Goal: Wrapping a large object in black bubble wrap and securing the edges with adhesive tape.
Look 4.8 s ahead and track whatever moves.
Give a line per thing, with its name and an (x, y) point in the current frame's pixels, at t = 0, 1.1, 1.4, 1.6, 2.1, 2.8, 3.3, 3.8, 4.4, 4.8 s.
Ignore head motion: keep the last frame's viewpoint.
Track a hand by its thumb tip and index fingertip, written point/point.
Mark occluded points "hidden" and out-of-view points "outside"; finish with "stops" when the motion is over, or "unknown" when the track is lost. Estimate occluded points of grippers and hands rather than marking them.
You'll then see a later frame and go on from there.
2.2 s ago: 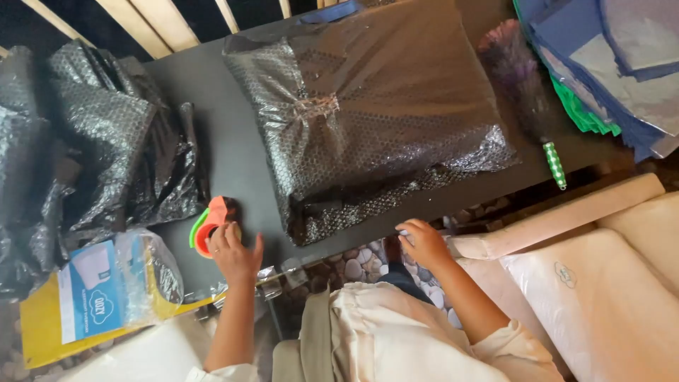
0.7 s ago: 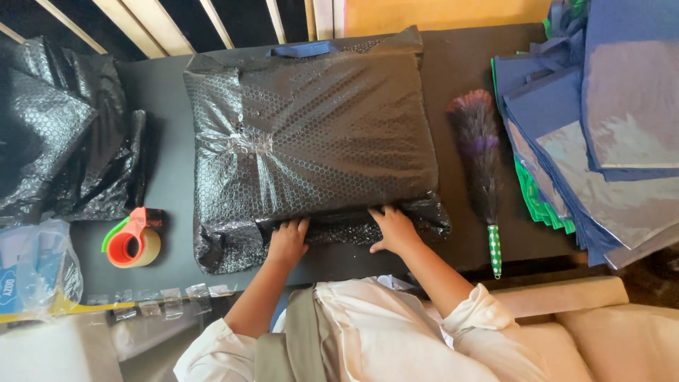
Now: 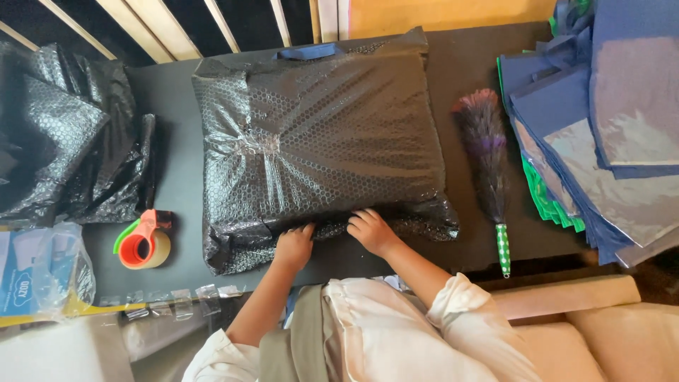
large package in black bubble wrap: (321, 152) (323, 153) (322, 152) (320, 152) (321, 153) (322, 147) (317, 146) (309, 139) (310, 142) (313, 148)
strip of clear tape: hidden hidden hidden hidden hidden hidden (140, 308) (140, 308) (125, 307) (121, 328)
left hand: (310, 242)/(311, 226) (319, 227)/(316, 224) (319, 219)/(317, 218) (318, 216)/(313, 213) (317, 211)/(313, 205) (310, 219)/(311, 208) (158, 321)/(151, 322) (104, 322)/(102, 335) (103, 319)/(101, 322) (101, 331)/(102, 332)
right hand: (348, 227)/(348, 227) (350, 223)/(354, 225) (349, 212)/(353, 216) (352, 209)/(359, 206) (350, 231)/(344, 224) (325, 213)/(344, 206) (324, 213)/(343, 206) (323, 215)/(341, 210) stops

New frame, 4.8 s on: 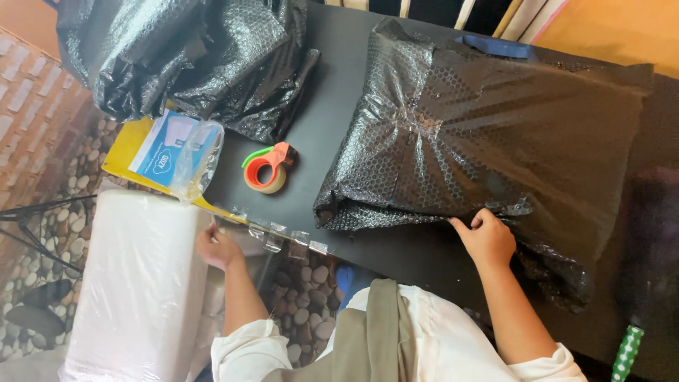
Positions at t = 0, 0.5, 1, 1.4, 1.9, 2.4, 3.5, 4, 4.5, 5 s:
large package in black bubble wrap: (483, 152) (482, 153) (483, 154) (482, 153) (486, 155) (488, 151) (498, 150) (477, 146) (475, 139) (470, 139)
strip of clear tape: (215, 226) (327, 232) (451, 217) (454, 210) (455, 203) (454, 201) (451, 211) stops
left hand: (212, 224)/(212, 226) (338, 233)/(339, 231) (452, 224)/(449, 229) (453, 214)/(450, 218) (455, 205)/(453, 208) (445, 210)/(450, 205) (412, 208)/(414, 199) (323, 198)/(315, 186) (332, 203)/(331, 194) (339, 209)/(350, 200)
right hand: (454, 223)/(474, 230) (455, 223)/(475, 227) (481, 203)/(474, 222) (483, 205)/(475, 224) (464, 230)/(478, 224) (456, 222)/(475, 220) (463, 246)/(462, 235) (390, 243)/(387, 234) (347, 213)/(344, 210) (334, 209)/(337, 216)

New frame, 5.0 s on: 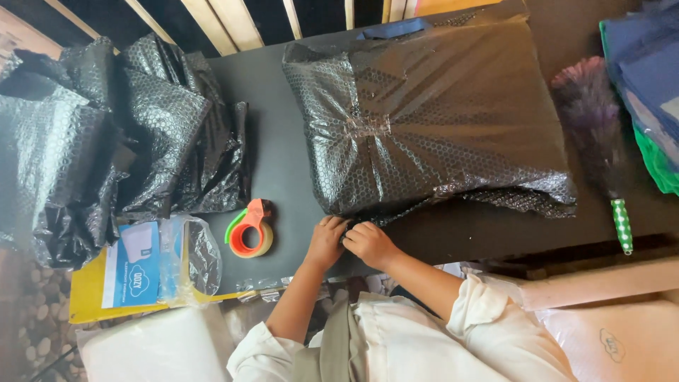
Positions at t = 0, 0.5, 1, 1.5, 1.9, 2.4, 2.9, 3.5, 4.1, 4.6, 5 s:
large package in black bubble wrap: (430, 119) (428, 115) (427, 110) (426, 112) (426, 115) (420, 117) (414, 119) (415, 120) (424, 115) (425, 116) (430, 116)
strip of clear tape: hidden hidden hidden hidden hidden (243, 286) (243, 286) (239, 289) (237, 317) (321, 238) (339, 208)
left hand: (345, 236)/(351, 222) (341, 225)/(341, 222) (334, 210)/(329, 205) (334, 206)/(330, 203) (334, 208)/(330, 203) (214, 286)/(211, 281) (240, 297)/(238, 299) (240, 302)/(240, 305) (239, 323)/(239, 321) (318, 244)/(314, 237) (335, 221)/(332, 211)
right hand: (346, 239)/(350, 243) (337, 211)/(340, 214) (334, 208)/(336, 206) (357, 236)/(339, 223) (357, 220)/(337, 209) (356, 222)/(333, 207) (355, 225)/(330, 208) (356, 225)/(331, 208) (357, 228)/(336, 210) (368, 217)/(345, 202) (374, 218)/(351, 203)

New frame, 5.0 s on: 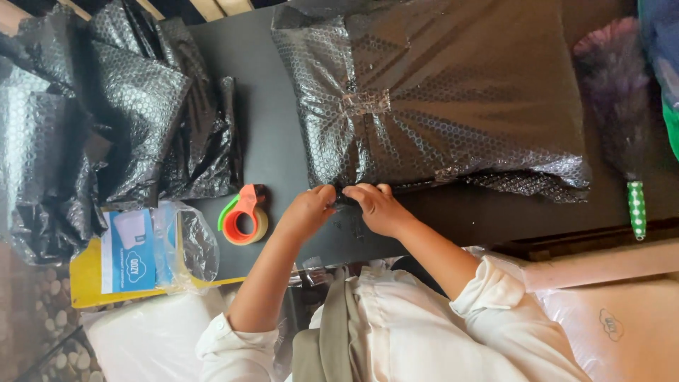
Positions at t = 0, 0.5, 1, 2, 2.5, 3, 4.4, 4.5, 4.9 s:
large package in black bubble wrap: (437, 95) (436, 95) (436, 90) (450, 87) (433, 85) (441, 84) (448, 85) (449, 84) (440, 88)
strip of clear tape: (337, 198) (333, 195) (324, 183) (347, 185) stops
left hand: (333, 212)/(330, 201) (326, 198)/(321, 185) (322, 182)/(307, 166) (362, 189)/(349, 175) (511, 196)/(542, 172) (515, 202)/(525, 201) (530, 193)/(541, 192) (523, 192)/(540, 189) (538, 201)/(540, 201)
right hand: (374, 207)/(350, 192) (366, 203)/(344, 201) (360, 197)/(335, 187) (472, 225)/(482, 208) (553, 188)/(572, 171) (561, 197)/(552, 171) (555, 189)/(550, 174) (554, 200)/(561, 179) (523, 200)/(521, 185)

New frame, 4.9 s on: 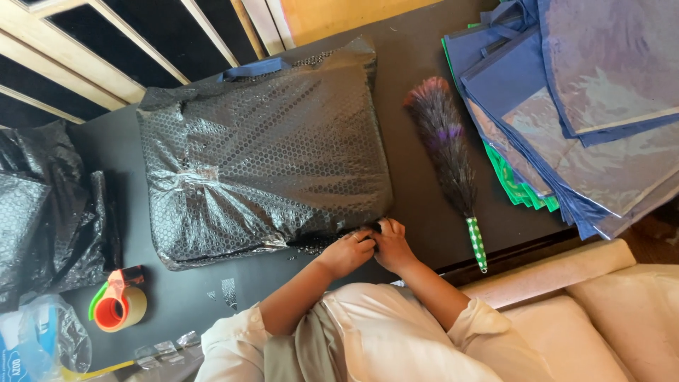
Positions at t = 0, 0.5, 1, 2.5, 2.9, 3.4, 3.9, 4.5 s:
large package in black bubble wrap: (268, 159) (268, 159) (272, 160) (268, 162) (260, 166) (256, 170) (261, 169) (260, 167)
strip of clear tape: (144, 354) (144, 354) (144, 354) (144, 354) (144, 354) (140, 370) outside (354, 273)
left hand: (372, 250)/(373, 250) (356, 240)/(377, 235) (367, 242)/(373, 236) outside (148, 381)/(161, 379) (136, 375)/(136, 377) (135, 379)/(130, 381) (357, 268)/(357, 266)
right hand: (375, 246)/(369, 233) (378, 240)/(379, 237) (385, 216)/(390, 216) (384, 234)/(380, 212) (377, 236)/(379, 218) (374, 238)/(378, 219) (385, 237)/(383, 213) (378, 236)/(380, 214)

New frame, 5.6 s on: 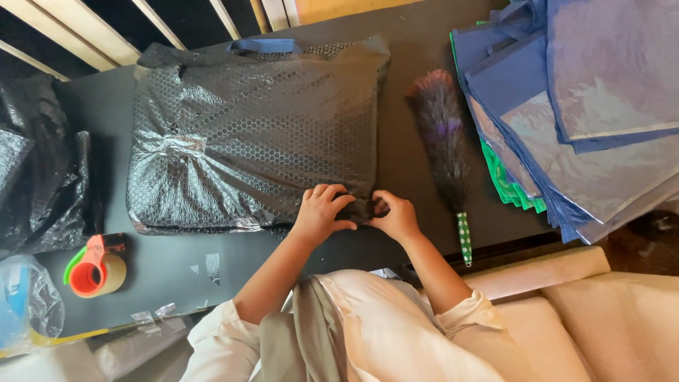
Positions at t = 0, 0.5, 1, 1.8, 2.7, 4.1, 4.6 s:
large package in black bubble wrap: (257, 138) (255, 136) (253, 140) (252, 147) (249, 144) (280, 156) (278, 155)
strip of clear tape: (358, 210) (354, 203) (293, 30) stops
left hand: (354, 227)/(350, 198) (352, 221)/(349, 193) (314, 212)/(303, 197) (287, 212)/(260, 223) (228, 242)/(169, 248) (189, 240)/(167, 242) (183, 234)/(167, 244)
right hand: (367, 223)/(373, 200) (368, 224)/(373, 199) (379, 182)/(382, 171) (339, 74)/(355, 63) (344, 124)/(343, 102) (422, 325)/(346, 319) outside/(394, 356)

